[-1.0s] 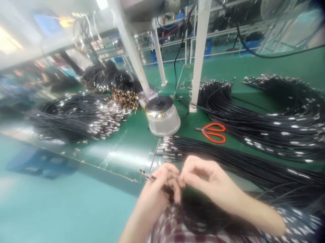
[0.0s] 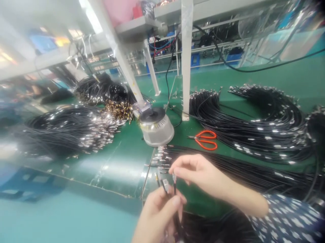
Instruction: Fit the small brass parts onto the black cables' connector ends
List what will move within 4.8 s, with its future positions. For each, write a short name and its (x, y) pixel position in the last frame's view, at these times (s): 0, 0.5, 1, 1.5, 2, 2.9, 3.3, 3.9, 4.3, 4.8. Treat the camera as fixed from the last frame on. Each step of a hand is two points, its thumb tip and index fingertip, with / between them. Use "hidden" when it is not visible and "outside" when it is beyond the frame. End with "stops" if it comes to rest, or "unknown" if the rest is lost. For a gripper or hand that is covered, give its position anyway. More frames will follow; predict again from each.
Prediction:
bunch of black cables with connectors: (170, 196) (169, 200) (164, 200) (162, 201) (162, 201) (166, 210) (168, 214) (168, 215) (168, 215) (164, 205)
small brass-yellow piece: hidden hidden hidden hidden (144, 125) (164, 167) (180, 199) (180, 201) (180, 201) (173, 193)
left hand: (181, 194)/(181, 201) (181, 197)/(176, 199) (176, 200)/(172, 200) (175, 201)/(172, 201) (176, 200)/(171, 201) (183, 201)/(177, 209) (185, 204)/(178, 215) (186, 207)/(179, 216) (186, 206)/(181, 213) (175, 192)/(175, 210)
right hand: (171, 172)/(172, 177) (168, 177)/(168, 182) (155, 123)/(156, 128) (153, 123)/(154, 123) (148, 126)/(152, 119) (182, 200)/(189, 202) (183, 203)/(189, 204) (185, 203)/(190, 206) (185, 201)/(190, 207) (181, 188)/(179, 195)

